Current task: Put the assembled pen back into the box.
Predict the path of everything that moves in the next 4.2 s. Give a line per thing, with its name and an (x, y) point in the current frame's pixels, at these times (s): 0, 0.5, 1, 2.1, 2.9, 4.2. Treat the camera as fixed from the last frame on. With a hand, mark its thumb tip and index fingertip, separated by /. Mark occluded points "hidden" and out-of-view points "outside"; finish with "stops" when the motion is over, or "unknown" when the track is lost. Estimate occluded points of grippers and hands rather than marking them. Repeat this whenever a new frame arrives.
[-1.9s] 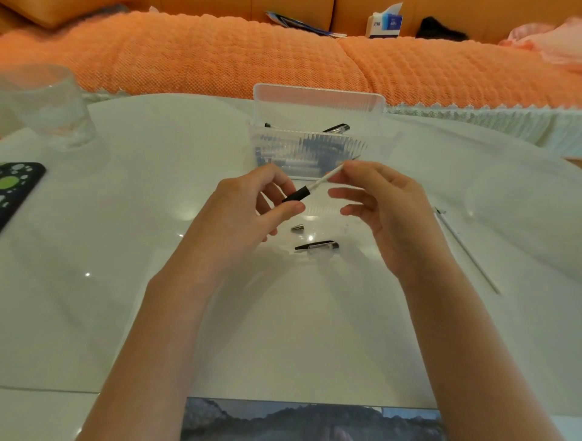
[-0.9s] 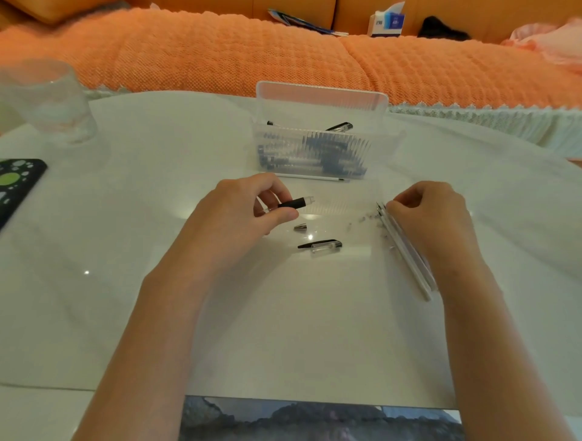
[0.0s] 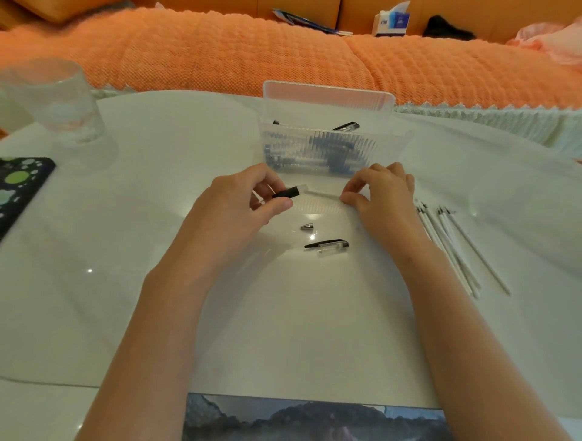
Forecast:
clear pen barrel with black grip: (284, 194) (256, 172) (256, 176) (279, 202) (286, 206) (275, 202)
white pen refill: (320, 194) (320, 171) (326, 169) (307, 200) hidden hidden
left hand: (294, 198)/(289, 195) (264, 176)/(261, 175) (264, 182)/(261, 179) (292, 209)/(288, 199) (326, 200)/(318, 202) (299, 200)/(303, 195)
right hand: (345, 188)/(346, 192) (358, 183)/(357, 186) (363, 182)/(361, 184) (343, 186)/(335, 189) (322, 197)/(320, 207) (326, 213)/(321, 212)

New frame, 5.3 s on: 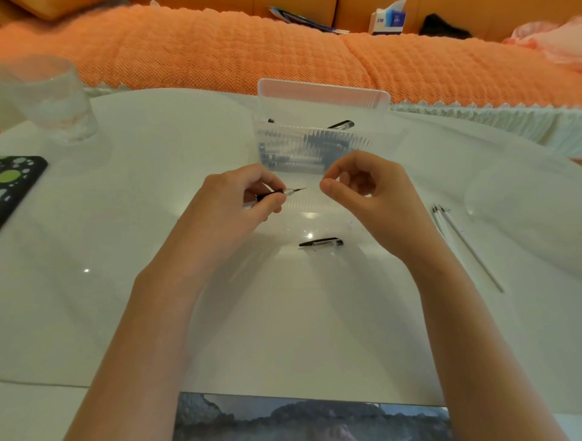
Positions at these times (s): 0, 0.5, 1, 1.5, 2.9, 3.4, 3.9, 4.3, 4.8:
clear pen barrel with black grip: (264, 196) (266, 197) (275, 200) (278, 203) (282, 197) (283, 199) (291, 202) (293, 203) (293, 196)
silver metal pen tip: hidden (317, 189) (303, 197) (305, 201) (315, 194) (315, 197) hidden hidden hidden
clear pen cap with black clip: (323, 243) (323, 243) (323, 243) (323, 243) (321, 244) (341, 194) (320, 200) (321, 202) (326, 192)
left hand: (287, 195)/(289, 191) (289, 197)/(291, 193) (299, 204)/(301, 194) (303, 207)/(304, 196) (289, 199)/(286, 196) (289, 203)/(288, 198) (298, 202)/(298, 201) (299, 202)/(301, 204) (305, 197)/(305, 195)
right hand: (322, 183)/(324, 184) (324, 191)/(316, 181) (311, 191)/(301, 199) (302, 202)/(303, 201) (320, 250)/(320, 241) (338, 205)/(340, 194) (318, 210)/(318, 201) (318, 211)/(318, 204) (329, 195)/(329, 173)

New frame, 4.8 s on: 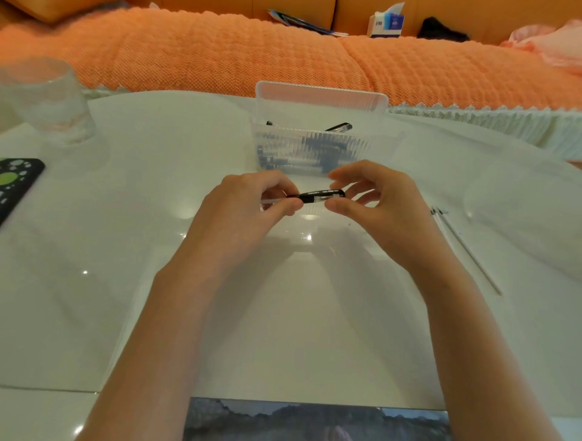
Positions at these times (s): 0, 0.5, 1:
clear pen barrel with black grip: (291, 198) (310, 105) (317, 127)
clear pen cap with black clip: (324, 195) (340, 103) (337, 130)
left hand: (303, 199)/(303, 198) (311, 108)/(313, 100) (315, 127)/(316, 125)
right hand: (326, 198)/(326, 176) (337, 188)/(328, 191) (336, 189)/(327, 192)

